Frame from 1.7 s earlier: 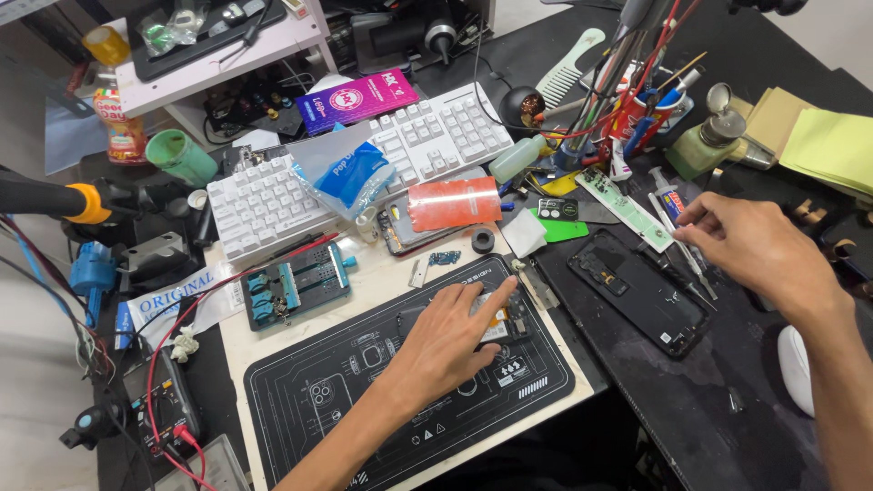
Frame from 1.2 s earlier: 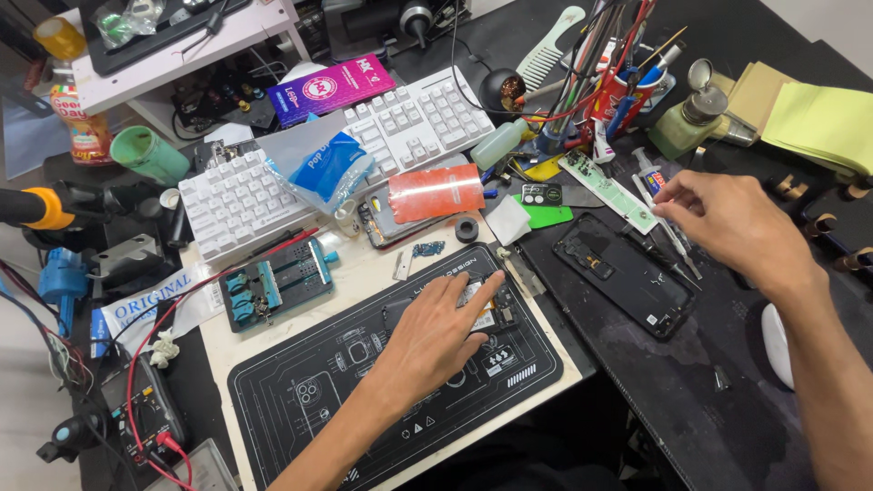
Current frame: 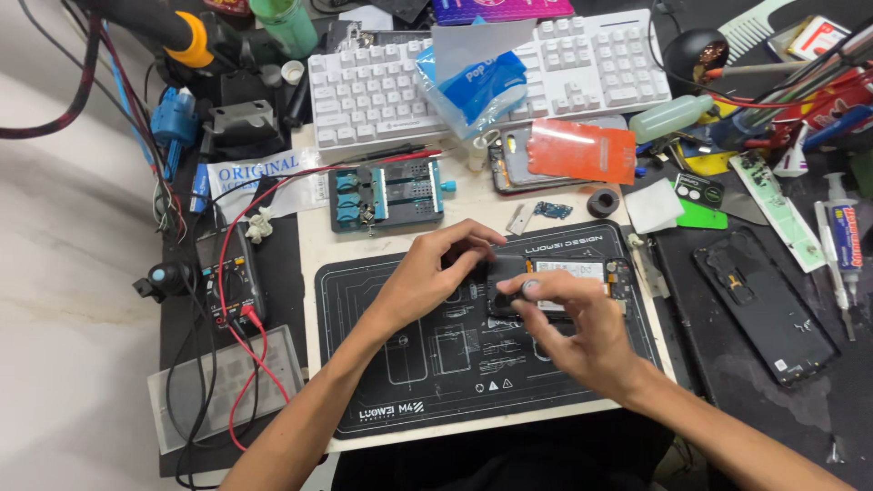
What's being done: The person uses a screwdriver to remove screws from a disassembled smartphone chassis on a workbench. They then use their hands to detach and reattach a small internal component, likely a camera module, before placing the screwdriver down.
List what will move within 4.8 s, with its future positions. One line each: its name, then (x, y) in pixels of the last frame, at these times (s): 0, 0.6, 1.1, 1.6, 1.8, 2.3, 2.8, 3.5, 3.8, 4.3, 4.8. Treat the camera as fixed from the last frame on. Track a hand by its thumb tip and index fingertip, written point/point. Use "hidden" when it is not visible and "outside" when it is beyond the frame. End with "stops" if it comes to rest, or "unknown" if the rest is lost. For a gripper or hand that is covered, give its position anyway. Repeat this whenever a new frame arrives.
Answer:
precision screwdriver: (529, 291) (516, 301) (518, 300) (493, 307) (508, 297) (497, 302) (494, 298) (494, 295) (493, 300) (498, 302) (507, 309)
left hand: (481, 254)/(501, 241) (484, 279)/(495, 274) (485, 309)/(488, 292) (486, 319)/(484, 297) (488, 317)/(493, 296) (496, 319)/(503, 289) (495, 317)/(501, 289) (495, 317)/(494, 300) (495, 323)/(499, 297) (490, 318)/(492, 296) (495, 323)/(484, 302)
right hand: (520, 309)/(537, 280) (504, 319)/(524, 297) (500, 319)/(526, 300) (484, 321)/(498, 312) (503, 309)/(507, 301) (492, 317)/(497, 312) (491, 319)/(498, 313) (500, 321)/(504, 306) (495, 323)/(496, 315) (498, 334)/(506, 316) (490, 326)/(508, 311)

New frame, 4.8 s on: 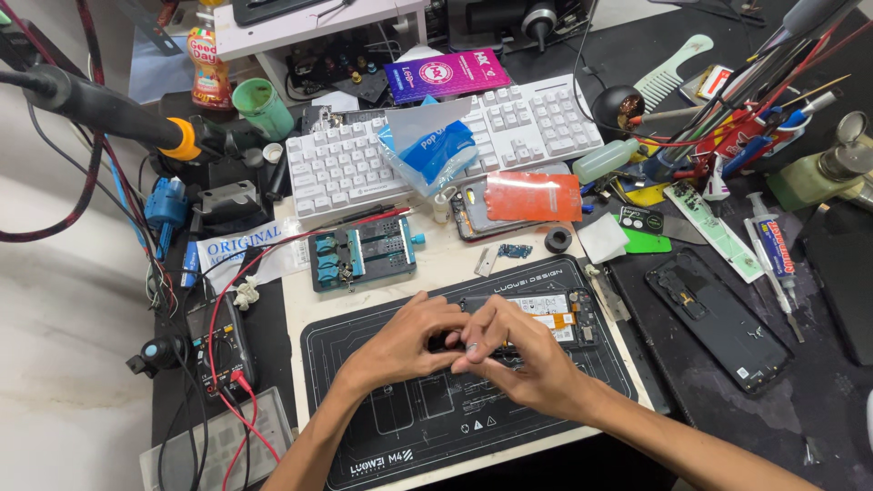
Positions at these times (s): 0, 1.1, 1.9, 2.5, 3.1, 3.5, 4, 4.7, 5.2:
opened smartphone chassis: (533, 315) (534, 316) (521, 323) (580, 317) (580, 317) (580, 317) (580, 317) (514, 324) (521, 318)
precision screwdriver: (471, 348) (462, 339) (538, 301) hidden hidden (859, 229) (786, 258) (566, 377) (569, 389)
left hand: (470, 365)/(458, 346) (471, 363)/(461, 342) (471, 348)/(460, 342) (507, 311)/(485, 313) (712, 312)/(697, 297) (726, 316)/(723, 304) (602, 297)/(609, 288) (476, 368)/(472, 297) (477, 362)/(479, 304)
right hand: (458, 367)/(473, 350) (468, 364)/(465, 344) (528, 295)/(516, 266) (702, 271)/(680, 236) (827, 244)/(813, 214) (853, 242)/(843, 216) (757, 267)/(742, 239) (526, 365)/(497, 338) (529, 369)/(503, 344)

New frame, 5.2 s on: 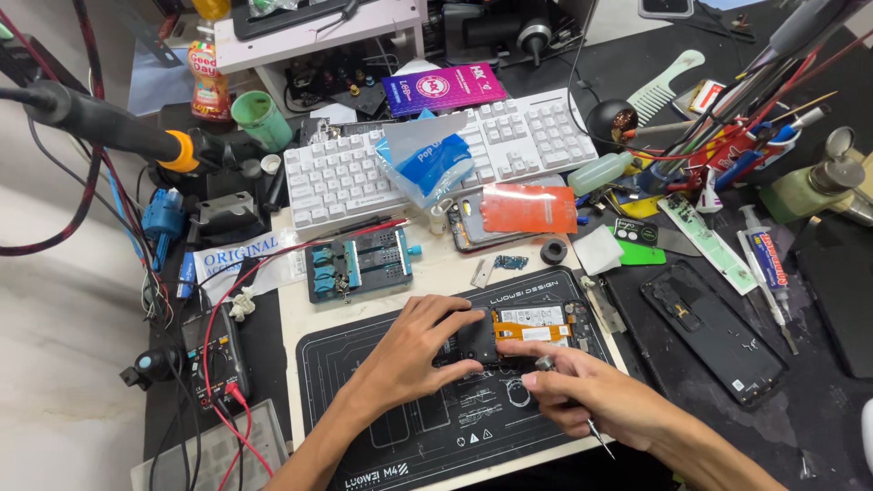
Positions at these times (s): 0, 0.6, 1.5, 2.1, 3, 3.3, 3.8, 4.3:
precision screwdriver: (570, 398) (572, 395) (567, 388) (564, 362) (549, 349) (553, 344) (553, 346) (601, 357)
right hand: (529, 378)/(503, 353) (534, 370)/(504, 356) (528, 365)/(498, 346) (530, 342)/(500, 338) (521, 343)/(495, 332) (526, 337)/(495, 329) (530, 335)/(497, 327) (562, 323)/(526, 318)

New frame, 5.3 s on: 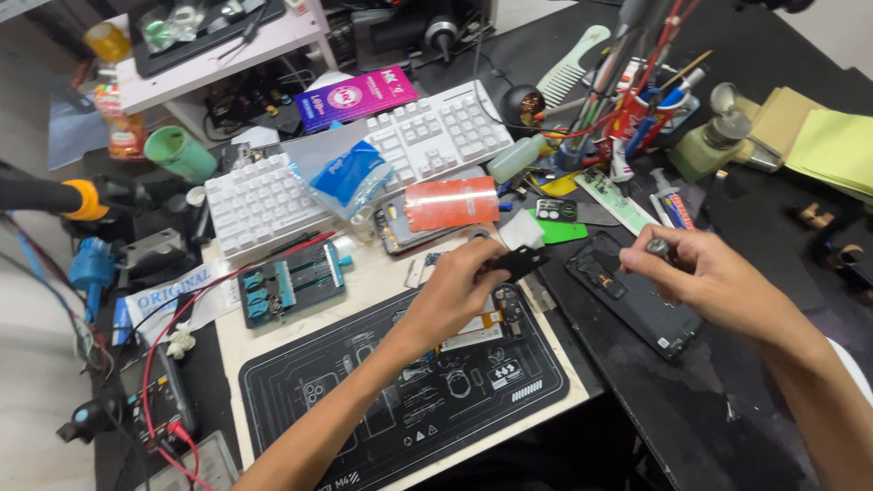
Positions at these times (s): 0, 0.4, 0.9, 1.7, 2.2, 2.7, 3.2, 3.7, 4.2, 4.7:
opened smartphone chassis: (464, 331) (464, 331) (464, 331) (464, 331) (464, 331) (441, 333) (438, 296) (430, 304) (447, 324) (448, 324)
precision screwdriver: (662, 252) (687, 244) (687, 237) (718, 274) (703, 277) stops
black plastic motherboard cover: (518, 263) (612, 255) (617, 255) (593, 256) stops
left hand: (507, 273)/(505, 253) (598, 267)/(602, 248) (566, 242)/(575, 219) (573, 261)/(580, 243) (442, 276)/(452, 262) (369, 270)/(380, 261) (360, 263)/(364, 245) (425, 291)/(437, 283) (449, 311)/(458, 298) (451, 313)/(460, 300)
right hand: (630, 259)/(631, 277) (643, 247)/(642, 235) (653, 236)/(652, 236) (698, 251)/(716, 229) (563, 294)/(569, 268) (472, 361)/(438, 292) (459, 341)/(459, 261) (449, 317)/(457, 281) (465, 291)/(468, 280) (464, 298)/(469, 283)

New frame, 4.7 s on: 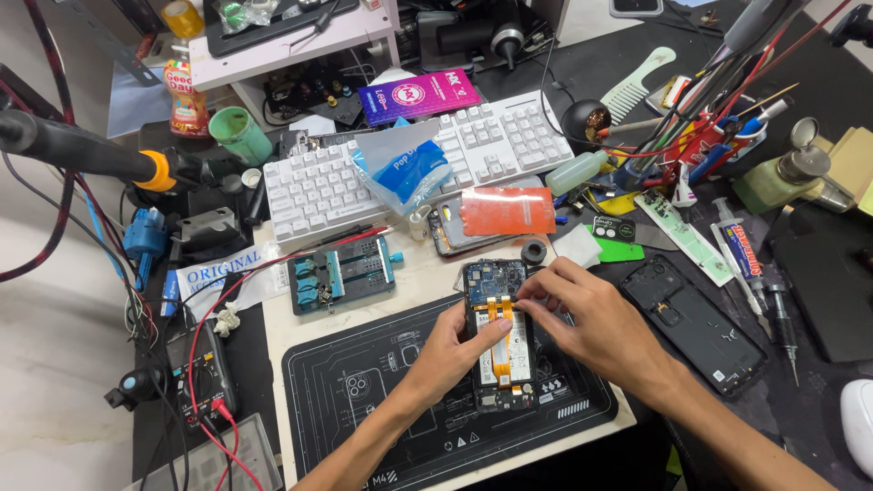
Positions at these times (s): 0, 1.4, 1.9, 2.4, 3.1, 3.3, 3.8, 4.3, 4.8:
opened smartphone chassis: (499, 336) (504, 342) (502, 340) (504, 342) (507, 348) (505, 348) (506, 348) (507, 349) (502, 363)
left hand: (506, 325)/(512, 312) (512, 333)/(517, 319) (512, 331)/(516, 318) (514, 334)/(516, 325) (516, 336)/(517, 329) (514, 336)/(518, 327) (516, 338)/(518, 328) (517, 341)/(520, 329) (520, 352)/(521, 346)
right hand: (524, 312)/(529, 297) (530, 313)/(539, 297) (530, 311)/(533, 295) (518, 317)/(525, 303) (509, 325)/(516, 310) (511, 322)/(515, 308) (509, 320)/(517, 307) (538, 297)/(539, 279) (542, 315)/(547, 297)

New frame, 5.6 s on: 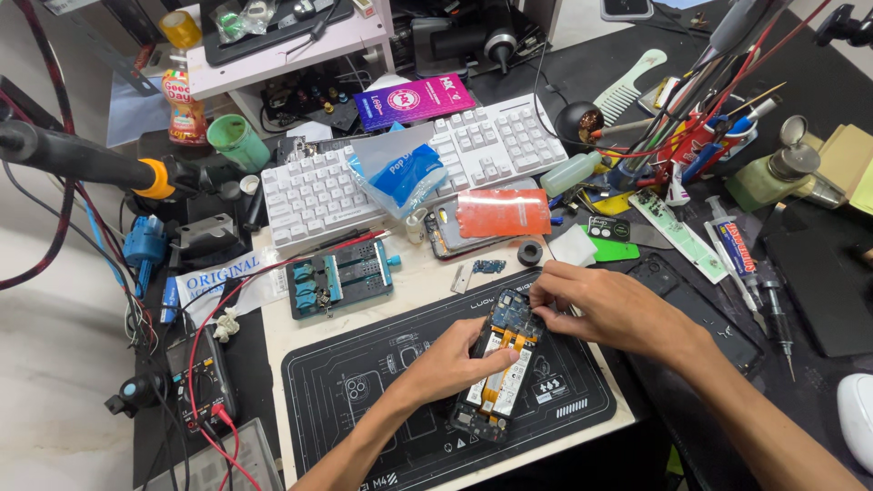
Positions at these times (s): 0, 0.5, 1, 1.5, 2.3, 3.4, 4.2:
opened smartphone chassis: (498, 366) (500, 364) (508, 360) (562, 349) (506, 336) (506, 347) (504, 344)
slim silver metal craft knife: (730, 269) (730, 269) (723, 258) (719, 249) (702, 213) (590, 244) (590, 268)
left hand: (518, 356)/(518, 350) (516, 352)/(517, 347) (522, 348)/(530, 339) (577, 321)/(583, 330) (505, 301)/(546, 328) (496, 299)/(515, 270) (486, 290)/(506, 263)
right hand: (543, 320)/(545, 305) (545, 317)/(546, 301) (709, 262)/(702, 246) (731, 289)/(741, 279) (658, 262)/(666, 250) (550, 280)/(551, 261) (548, 287)/(549, 270)

